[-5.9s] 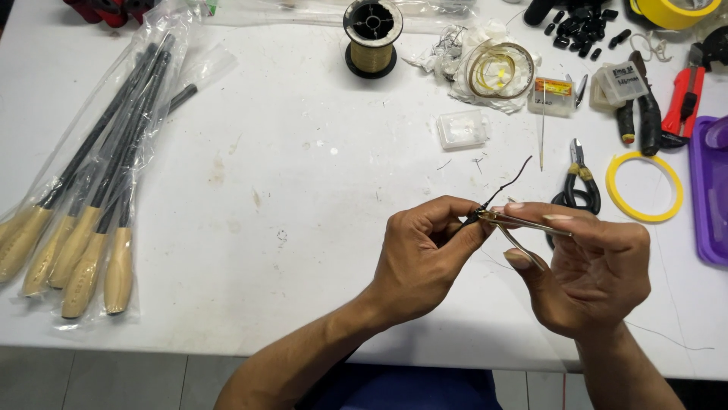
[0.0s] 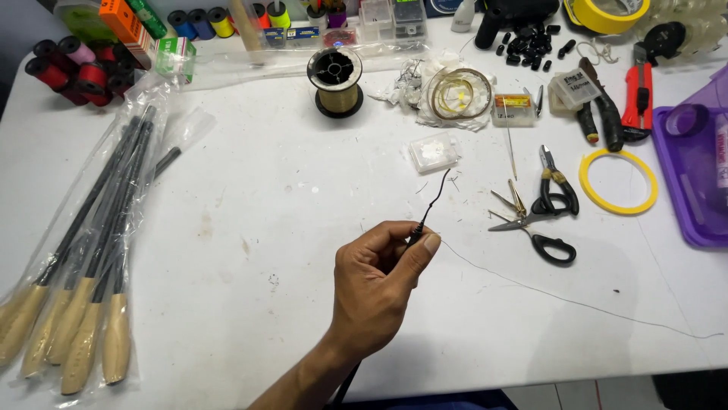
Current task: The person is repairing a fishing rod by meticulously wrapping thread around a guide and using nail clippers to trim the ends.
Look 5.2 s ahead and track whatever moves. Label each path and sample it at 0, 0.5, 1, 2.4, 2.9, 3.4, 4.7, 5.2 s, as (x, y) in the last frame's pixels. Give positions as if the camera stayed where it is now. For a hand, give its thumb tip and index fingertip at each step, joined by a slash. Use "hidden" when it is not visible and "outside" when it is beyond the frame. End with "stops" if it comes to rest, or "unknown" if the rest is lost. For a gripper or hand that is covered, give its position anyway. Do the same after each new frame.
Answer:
black fishing rod: (414, 238) (413, 238) (414, 240) (397, 245) (395, 241) (394, 240) (387, 243) (403, 245)
metal nail clippers: (513, 203) (513, 203) (513, 203) (513, 203) (513, 203) (513, 203) (500, 192) (495, 228)
thin wrapping thread: (557, 296) (542, 301) (538, 296) (465, 245) (464, 241) (464, 241) (495, 278) (479, 275)
left hand: (433, 241)/(434, 243) (432, 241)/(432, 246) (434, 243)/(437, 247) (424, 251)/(415, 242) (410, 251)/(383, 256) (409, 252)/(388, 251) (406, 247)/(407, 251) (421, 247)/(423, 249)

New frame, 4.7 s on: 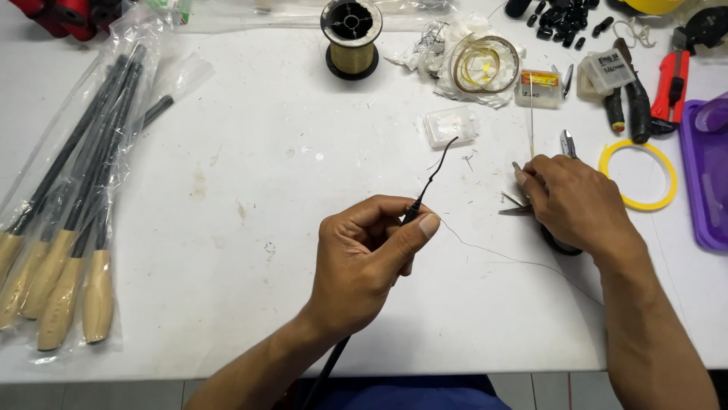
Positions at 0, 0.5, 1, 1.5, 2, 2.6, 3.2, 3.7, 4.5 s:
black fishing rod: (409, 216) (427, 220) (442, 226) (444, 227) (443, 228) (442, 229) (426, 224) (431, 222) (437, 213)
metal nail clippers: (520, 174) (529, 210) (502, 234) (498, 235) (497, 239) (496, 240) (553, 158) (529, 182) (529, 182)
thin wrapping thread: (529, 263) (510, 258) (648, 338) (645, 338) (642, 337) (642, 337) (536, 266) (474, 245) (555, 279)
left hand: (431, 222)/(430, 226) (448, 223)/(448, 226) (461, 228)/(463, 233) (462, 228)/(467, 232) (461, 229)/(465, 232) (461, 229)/(465, 230) (447, 228)/(449, 229) (452, 227)/(452, 232) (459, 219)/(457, 223)
right hand: (522, 177)/(531, 181) (536, 231)/(566, 189) (500, 270)/(550, 231) (494, 269)/(546, 230) (493, 275)/(544, 236) (493, 273)/(540, 237) (536, 170)/(553, 146) (492, 235)/(465, 178) (340, 353)/(344, 370)

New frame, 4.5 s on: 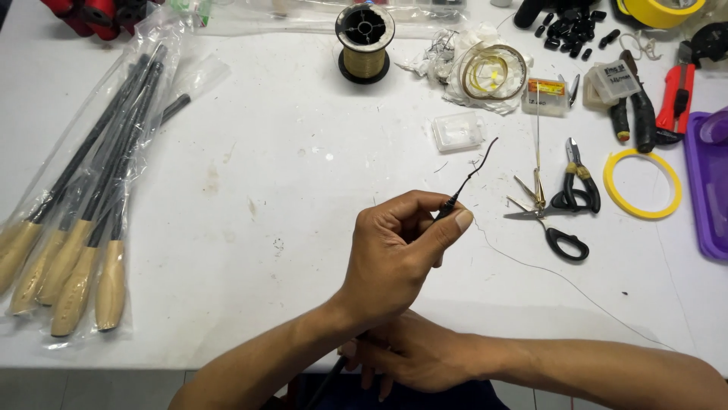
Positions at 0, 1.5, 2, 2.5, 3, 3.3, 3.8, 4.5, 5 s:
black fishing rod: (444, 212) (429, 157) (431, 159) (427, 169) (439, 162) (439, 168) (445, 166) (443, 180) (450, 180)
thin wrapping thread: (557, 276) (466, 174) (483, 178) (487, 190) (493, 186) (493, 186) (494, 187) (493, 191) (493, 193)
left hand: (465, 216)/(463, 221) (447, 159)/(446, 167) (451, 162)/(450, 173) (442, 180)/(415, 182) (441, 174)/(434, 188) (447, 181)/(440, 183) (438, 172)/(456, 185) (452, 192)/(435, 191) (453, 191)/(445, 189)
right hand: (345, 347)/(348, 364) (497, 167)/(488, 136) (509, 194)/(502, 203) (526, 210)/(522, 215) (538, 208)/(533, 209) (543, 207)/(537, 211) (541, 208)/(535, 210) (542, 209)/(535, 211) (537, 212)/(530, 216)

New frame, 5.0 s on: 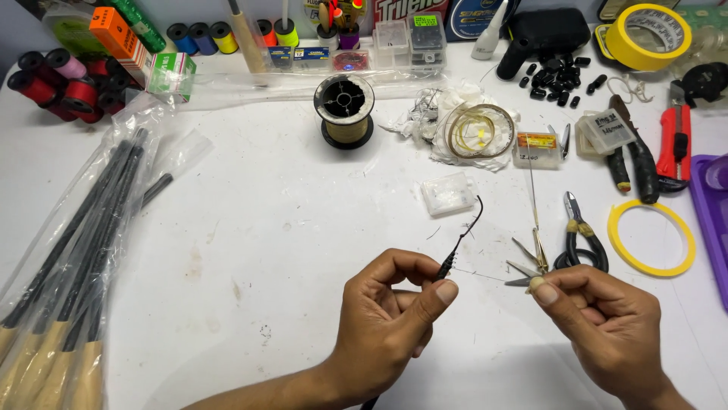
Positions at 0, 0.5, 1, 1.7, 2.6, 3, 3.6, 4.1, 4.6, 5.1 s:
black fishing rod: (442, 271) (472, 288) (478, 307) (463, 276) (459, 290) (464, 288) (469, 277) (456, 274) (445, 292) (430, 315)
thin wrapping thread: (491, 277) (504, 274) (559, 283) (534, 312) (524, 301) (524, 302) (544, 320) (501, 315) (502, 316) (490, 326)
left hand: (446, 287)/(438, 279) (463, 304)/(469, 307) (483, 324)/(479, 317) (454, 290)/(469, 292) (467, 306)/(466, 288) (467, 305)/(460, 270) (463, 295)/(466, 274) (452, 298)/(455, 273) (447, 313)/(441, 276) (438, 335)/(422, 329)
right hand: (542, 290)/(535, 293) (559, 257)/(541, 267) (634, 247)/(605, 284) (589, 344)/(578, 337) (564, 318)/(562, 313) (568, 321)/(566, 314) (614, 361)/(600, 355) (533, 348)/(527, 342) (555, 344)/(535, 331) (530, 347)/(527, 335)

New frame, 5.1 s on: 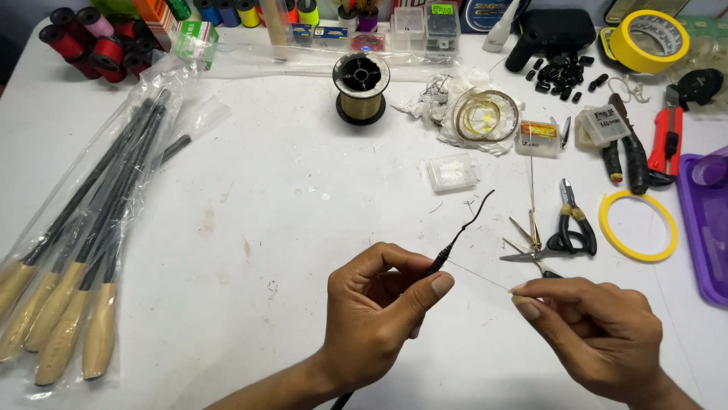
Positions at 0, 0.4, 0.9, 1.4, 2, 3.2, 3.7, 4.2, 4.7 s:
black fishing rod: (437, 264) (432, 268) (432, 266) (432, 266) (427, 270) (424, 268) (433, 272) (439, 277) (449, 283)
thin wrapping thread: (489, 280) (490, 287) (491, 282) (503, 292) (492, 282) (493, 279) (495, 285) (495, 288) (497, 292)
left hand: (443, 281)/(428, 276) (437, 286)/(423, 282) (427, 281)/(432, 284) (430, 281)/(429, 279) (433, 290)/(420, 280) (424, 284)/(417, 290) (433, 289)/(424, 294) (440, 294)/(431, 296) (448, 300)/(450, 288)
right hand: (524, 305)/(521, 294) (529, 307)/(532, 295) (531, 298)/(534, 287) (549, 311)/(561, 296) (538, 296)/(543, 284) (543, 291)/(548, 279) (538, 296)/(545, 284) (533, 300)/(539, 288) (528, 302)/(534, 291)

